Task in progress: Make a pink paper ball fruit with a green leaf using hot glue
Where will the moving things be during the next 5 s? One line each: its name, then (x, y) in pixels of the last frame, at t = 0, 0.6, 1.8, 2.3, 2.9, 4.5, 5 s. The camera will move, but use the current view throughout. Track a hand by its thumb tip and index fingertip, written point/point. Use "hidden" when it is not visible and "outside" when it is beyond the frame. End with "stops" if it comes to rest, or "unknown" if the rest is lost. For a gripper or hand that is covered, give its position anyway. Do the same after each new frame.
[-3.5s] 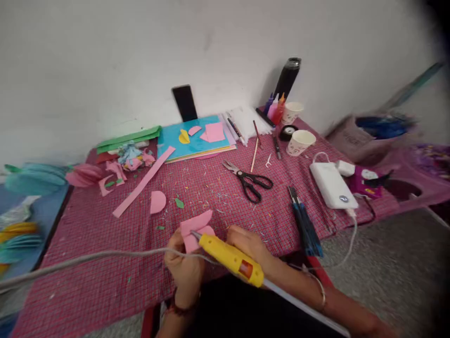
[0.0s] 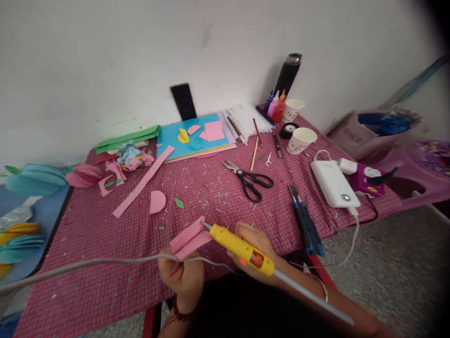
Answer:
yellow hot glue gun: (240, 249) (254, 220) (247, 234) (244, 230) (250, 223) (232, 262) (226, 260)
folded pink paper segment stack: (192, 237) (193, 238) (207, 224) (207, 226) (215, 225) (194, 234) (192, 231)
right hand: (229, 250)/(239, 252) (235, 228)/(237, 229) (225, 242)/(220, 231) (224, 239)/(219, 228) (230, 234)/(233, 235) (222, 251)/(216, 251) (219, 250)/(214, 249)

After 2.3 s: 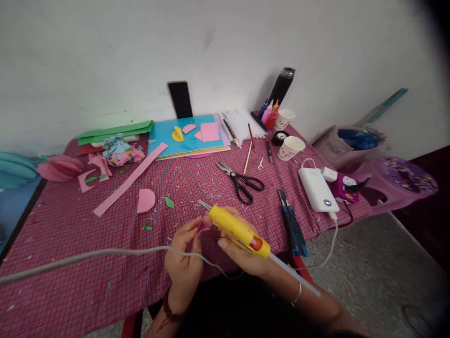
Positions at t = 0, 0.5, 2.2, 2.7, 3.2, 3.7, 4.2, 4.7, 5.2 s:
yellow hot glue gun: (238, 231) (244, 225) (224, 263) (218, 261) (221, 260) (222, 256) stops
folded pink paper segment stack: (200, 226) (208, 226) (187, 234) (183, 231) (181, 234) (181, 233) (184, 233) (185, 234) (182, 236)
left hand: (198, 235)/(201, 231) (201, 237)/(205, 232) (189, 234)/(185, 240) (183, 238)/(179, 245) (184, 239)/(176, 250) (184, 239)/(173, 247) (186, 239)/(178, 250) (187, 239)/(179, 251) (184, 242)/(176, 252)
right hand: (218, 240)/(213, 229) (223, 235)/(226, 236) (214, 252)/(208, 252) (211, 251)/(206, 250) (212, 252)/(210, 251) (217, 246)/(215, 249) (214, 245)/(218, 251) (213, 251)/(220, 253) (215, 246)/(221, 253)

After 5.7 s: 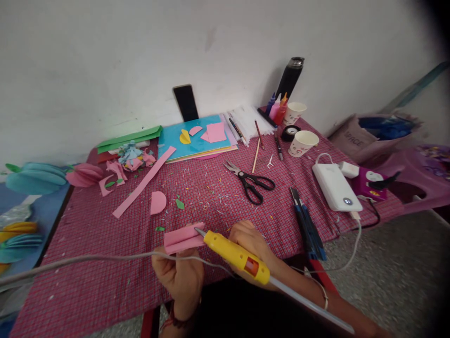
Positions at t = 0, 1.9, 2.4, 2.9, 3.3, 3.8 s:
yellow hot glue gun: (236, 257) (258, 229) (250, 233) (247, 235) (244, 242) (234, 252)
folded pink paper segment stack: (184, 238) (190, 231) (193, 234) (194, 233) (205, 235) hidden
left hand: (185, 243)/(178, 251) (186, 234)/(182, 237) unknown
right hand: (223, 252)/(233, 254) (234, 239)/(230, 232) (229, 242)/(233, 237) (229, 247)/(231, 240) (228, 256)/(229, 250) (222, 259)/(218, 250)

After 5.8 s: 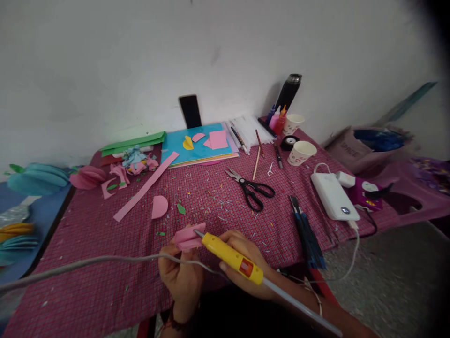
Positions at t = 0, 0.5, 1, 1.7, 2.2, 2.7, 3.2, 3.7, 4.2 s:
yellow hot glue gun: (231, 258) (232, 258) (232, 261) (229, 263) (226, 268) (229, 265) (230, 264) (231, 263) (228, 268)
folded pink paper segment stack: (188, 238) (183, 241) (177, 242) (187, 241) (189, 243) (192, 241) (184, 243) (178, 244) (188, 244)
left hand: (189, 246)/(181, 250) (182, 248)/(176, 253) (174, 249)/(168, 255) (186, 249)/(180, 254) (192, 248)/(187, 256) (193, 248)/(188, 254) (183, 251)/(177, 257) (174, 249)/(170, 257) (191, 250)/(183, 256)
right hand: (223, 265)/(224, 262) (224, 266)/(219, 260) (222, 269)/(218, 262) (218, 269)/(224, 269) (216, 275)/(223, 272) (219, 270)/(226, 271) (220, 268)/(227, 270) (221, 267)/(227, 268) (218, 272)/(225, 272)

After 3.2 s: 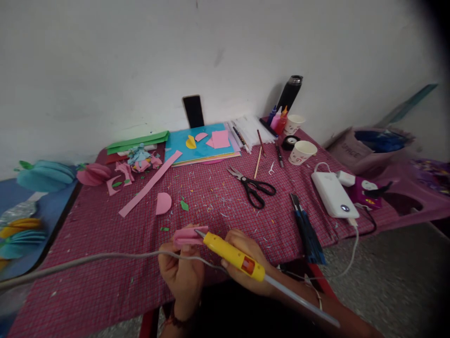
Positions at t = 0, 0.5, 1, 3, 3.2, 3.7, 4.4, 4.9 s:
yellow hot glue gun: (233, 256) (233, 255) (230, 260) (253, 238) (258, 231) (257, 236) (249, 257) (241, 262)
folded pink paper segment stack: (188, 236) (183, 237) (192, 237) (213, 242) (215, 243) (216, 242) (208, 242) (200, 236)
left hand: (188, 243)/(182, 249) (179, 241)/(175, 249) (195, 243)/(188, 249) (209, 246)/(201, 246) (211, 246)/(205, 247) (209, 244)/(206, 244) (209, 242)/(203, 242) (201, 242)/(198, 248)
right hand: (223, 260)/(229, 262) (224, 260)/(230, 261) (221, 264)/(228, 264) (236, 244)/(241, 244) (240, 239)/(239, 236) (240, 248)/(244, 244) (233, 267)/(229, 256) (227, 269)/(228, 260)

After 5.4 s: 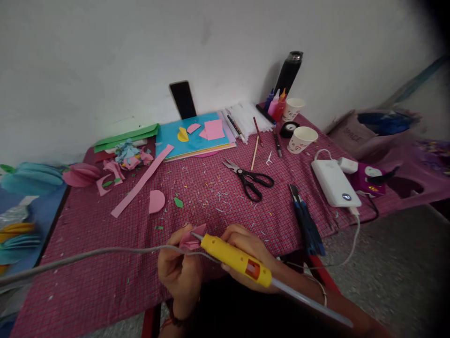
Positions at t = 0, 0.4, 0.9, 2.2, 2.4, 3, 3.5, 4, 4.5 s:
yellow hot glue gun: (235, 260) (235, 258) (236, 256) (235, 261) (234, 261) (237, 258) (236, 250) (272, 174) (260, 179)
folded pink paper segment stack: (191, 238) (188, 237) (182, 236) (193, 245) (194, 248) (189, 241) (183, 242) (173, 199) (180, 199)
left hand: (191, 244)/(189, 251) (187, 242)/(178, 251) (178, 242)/(169, 250) (193, 244)/(188, 249) (196, 245)/(190, 249) (189, 244)/(182, 249) (179, 245)/(174, 250) (176, 200)/(170, 202) (173, 202)/(176, 205)
right hand: (221, 267)/(227, 262) (222, 265)/(230, 261) (224, 262)/(232, 258) (222, 269)/(231, 265) (221, 269)/(230, 263) (224, 261)/(233, 258) (224, 256)/(233, 254) (274, 184)/(274, 179) (242, 188)/(239, 169)

